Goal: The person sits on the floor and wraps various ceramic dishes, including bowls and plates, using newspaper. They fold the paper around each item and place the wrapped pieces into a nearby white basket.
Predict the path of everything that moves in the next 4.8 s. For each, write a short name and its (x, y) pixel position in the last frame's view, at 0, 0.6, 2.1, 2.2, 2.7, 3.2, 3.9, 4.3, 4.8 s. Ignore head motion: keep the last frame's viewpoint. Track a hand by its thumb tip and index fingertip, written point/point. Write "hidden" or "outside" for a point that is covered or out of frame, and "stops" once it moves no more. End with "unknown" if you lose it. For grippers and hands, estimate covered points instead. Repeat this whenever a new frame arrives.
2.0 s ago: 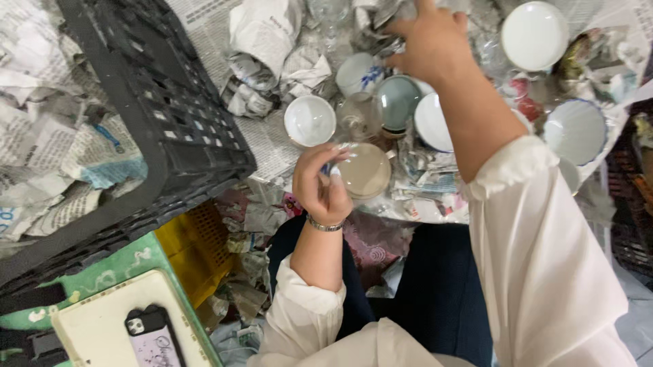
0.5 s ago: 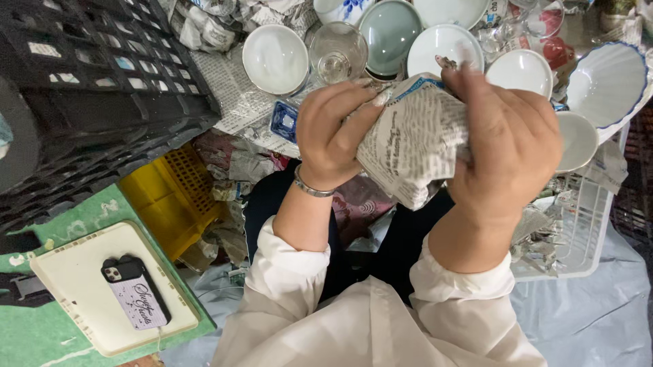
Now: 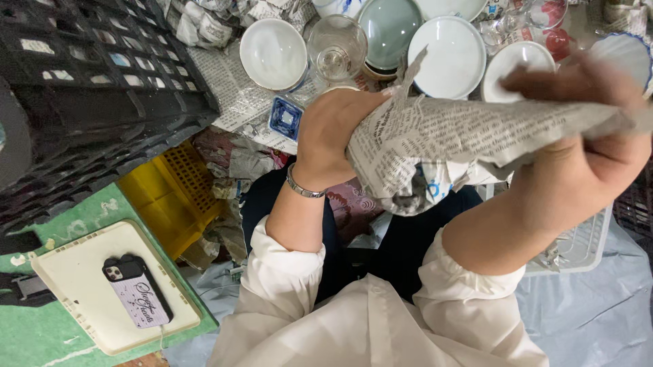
newspaper sheet: (434, 138) (462, 97) (466, 99) (467, 98) (415, 88) (441, 85) (424, 112) (401, 127) (394, 119)
left hand: (394, 140)/(383, 95) (395, 129)/(385, 100) (369, 130)/(374, 106) (371, 126)/(367, 102) (369, 110)/(331, 74) (363, 119)/(334, 93) (357, 107)/(322, 72) (343, 109)/(340, 76) (332, 104)/(341, 87)
right hand: (527, 139)/(564, 80) (455, 107)/(458, 89) (433, 119)/(439, 86) (431, 123)/(436, 94) (526, 116)/(525, 105) (432, 170)/(476, 123) outside/(572, 213) (435, 165)/(442, 134) (432, 162)/(449, 142)

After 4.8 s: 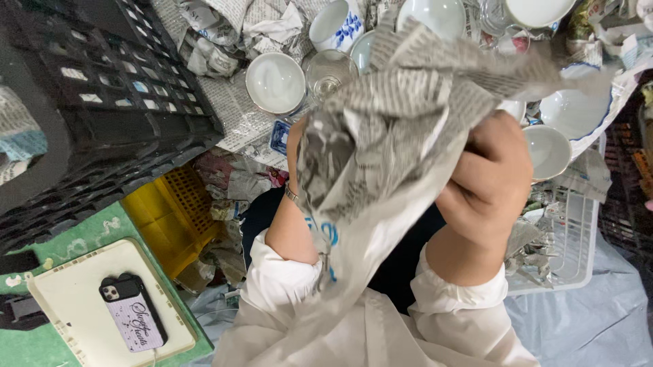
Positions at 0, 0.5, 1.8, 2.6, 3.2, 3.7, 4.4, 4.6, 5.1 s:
newspaper sheet: (388, 138) (354, 99) (213, 88) (450, 270) (426, 311) (457, 296) (440, 272) (430, 264) (424, 256)
left hand: (331, 123)/(339, 108) (297, 116)/(305, 94) (276, 129)/(249, 121) (395, 250)/(408, 252) (425, 349)/(437, 326) (452, 359)/(421, 321) (431, 294)/(446, 267) (432, 263)/(457, 257) (428, 283)/(446, 253)
right hand: (422, 175)/(437, 158) (461, 181)/(491, 154) outside (445, 306)/(494, 265) (454, 307)/(458, 285) (495, 238)/(493, 229) (463, 267)/(505, 236) (474, 269)/(498, 237) (449, 302)/(443, 289)

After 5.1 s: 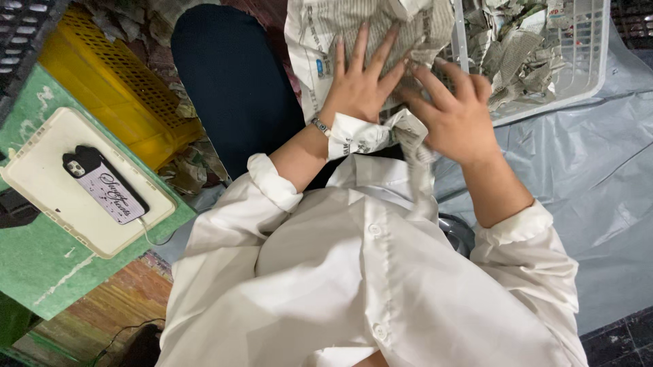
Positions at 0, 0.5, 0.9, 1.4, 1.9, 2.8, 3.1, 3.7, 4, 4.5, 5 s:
newspaper sheet: (377, 66) (393, 135) (374, 120) (377, 103) (380, 89) (362, 96) (362, 91) (375, 86) (372, 83) (371, 83) (378, 73)
left hand: (393, 109)/(405, 56) (375, 174)/(401, 121) (383, 149)/(405, 98) (268, 89)/(328, 60) (328, 125)/(337, 119) (307, 118)/(315, 103) (300, 115)/(305, 100) (379, 160)/(386, 122) (399, 143)/(377, 78) (394, 138)/(373, 61) (398, 102)/(358, 40)
right hand: (414, 116)/(402, 98) (446, 163)/(411, 146) (428, 169)/(422, 151) (425, 124)/(419, 87) (442, 92)/(440, 79) (439, 121)/(431, 100) (414, 121)/(412, 99) (434, 82)/(426, 82) (434, 103)/(432, 89) (450, 98)/(444, 92) (436, 101)/(458, 70)

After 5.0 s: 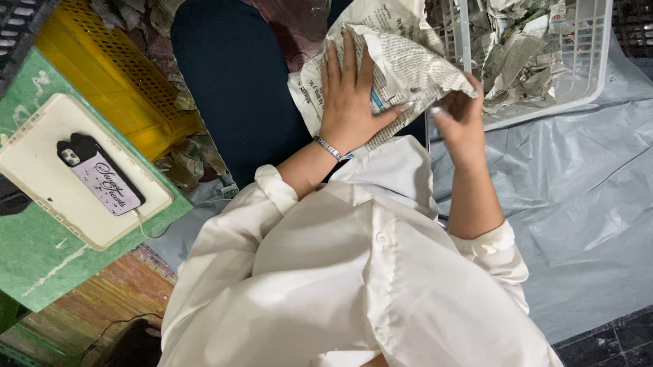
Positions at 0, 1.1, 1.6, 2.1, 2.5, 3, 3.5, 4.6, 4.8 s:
newspaper sheet: (383, 76) (388, 69) (381, 79) (365, 67) (364, 54) (357, 57) (356, 62) (368, 54) (371, 57)
left hand: (401, 107)/(364, 43) (405, 95)/(387, 34) (387, 87)/(368, 35) (373, 94)/(347, 46) (342, 116)/(330, 70) (344, 127)/(324, 94) (329, 123)/(334, 113) (365, 83)/(381, 66) (376, 92)/(393, 78)
right hand: (438, 107)/(461, 78) (365, 132)/(353, 101) (392, 45)/(394, 5) (404, 30)/outside (418, 21)/outside (421, 21)/outside (420, 22)/(422, 2) (422, 30)/outside (423, 29)/outside

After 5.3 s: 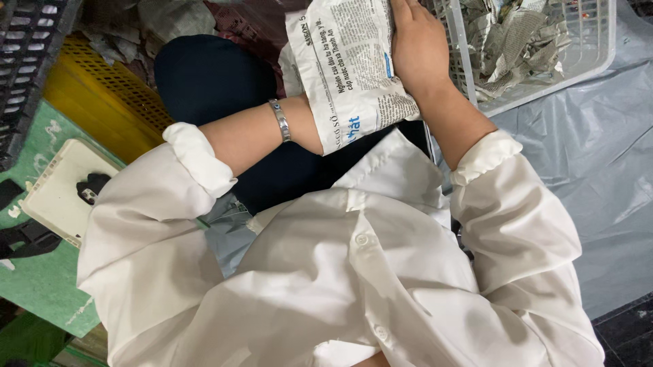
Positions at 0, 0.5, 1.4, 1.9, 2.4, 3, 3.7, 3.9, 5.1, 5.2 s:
newspaper sheet: (349, 69) (350, 66) (341, 67) (357, 63) (365, 64) (377, 69) (344, 75) (357, 64) (356, 71) (364, 80)
left hand: (370, 121)/(390, 104) (378, 114)/(399, 95) (249, 60)/(250, 34) (390, 81)/(370, 33) (376, 71)/(341, 34) (399, 100)/(368, 52) (386, 105)/(370, 65) (373, 121)/(365, 88) (362, 104)/(375, 81) (364, 105)/(376, 81)
right hand: (401, 26)/outside (402, 26)/outside (394, 25)/outside (455, 87)/(474, 71) (425, 105)/(421, 88) (433, 93)/(440, 73) (375, 137)/(354, 115) (391, 122)/(382, 92) (386, 116)/(454, 78) (405, 104)/(438, 66)

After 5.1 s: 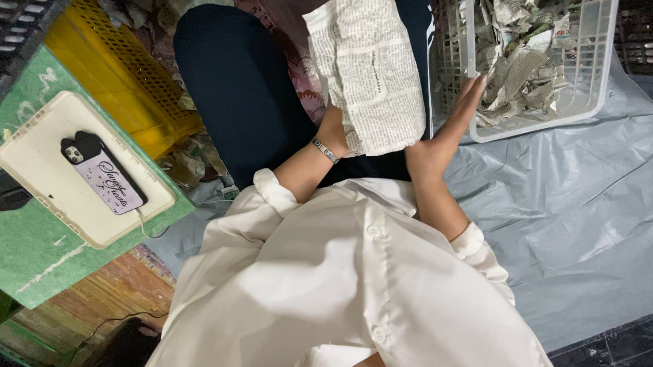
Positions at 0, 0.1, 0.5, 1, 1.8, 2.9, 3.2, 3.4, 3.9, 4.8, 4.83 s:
newspaper sheet: (367, 73) (375, 81) (355, 86) (360, 77) (369, 92) (379, 64) (380, 65) (381, 68) (403, 73) (385, 115) (385, 114)
left hand: (369, 105)/(383, 87) (370, 106)/(384, 87) (361, 123)/(365, 102) (393, 104)/(409, 74) (383, 81)/(408, 48) (395, 84)/(393, 35) (391, 82)/(370, 26) (391, 86)/(367, 31) (379, 102)/(339, 64) (354, 115)/(382, 119) (353, 114)/(382, 116)
right hand: (395, 116)/(463, 88) (413, 108)/(448, 77) (409, 129)/(386, 115) (390, 143)/(382, 118) (412, 123)/(389, 110) (411, 60)/(437, 46) (415, 56)/(418, 41) (414, 49)/(412, 36) (395, 135)/(395, 143) (414, 133)/(394, 128) (413, 133)/(395, 128)

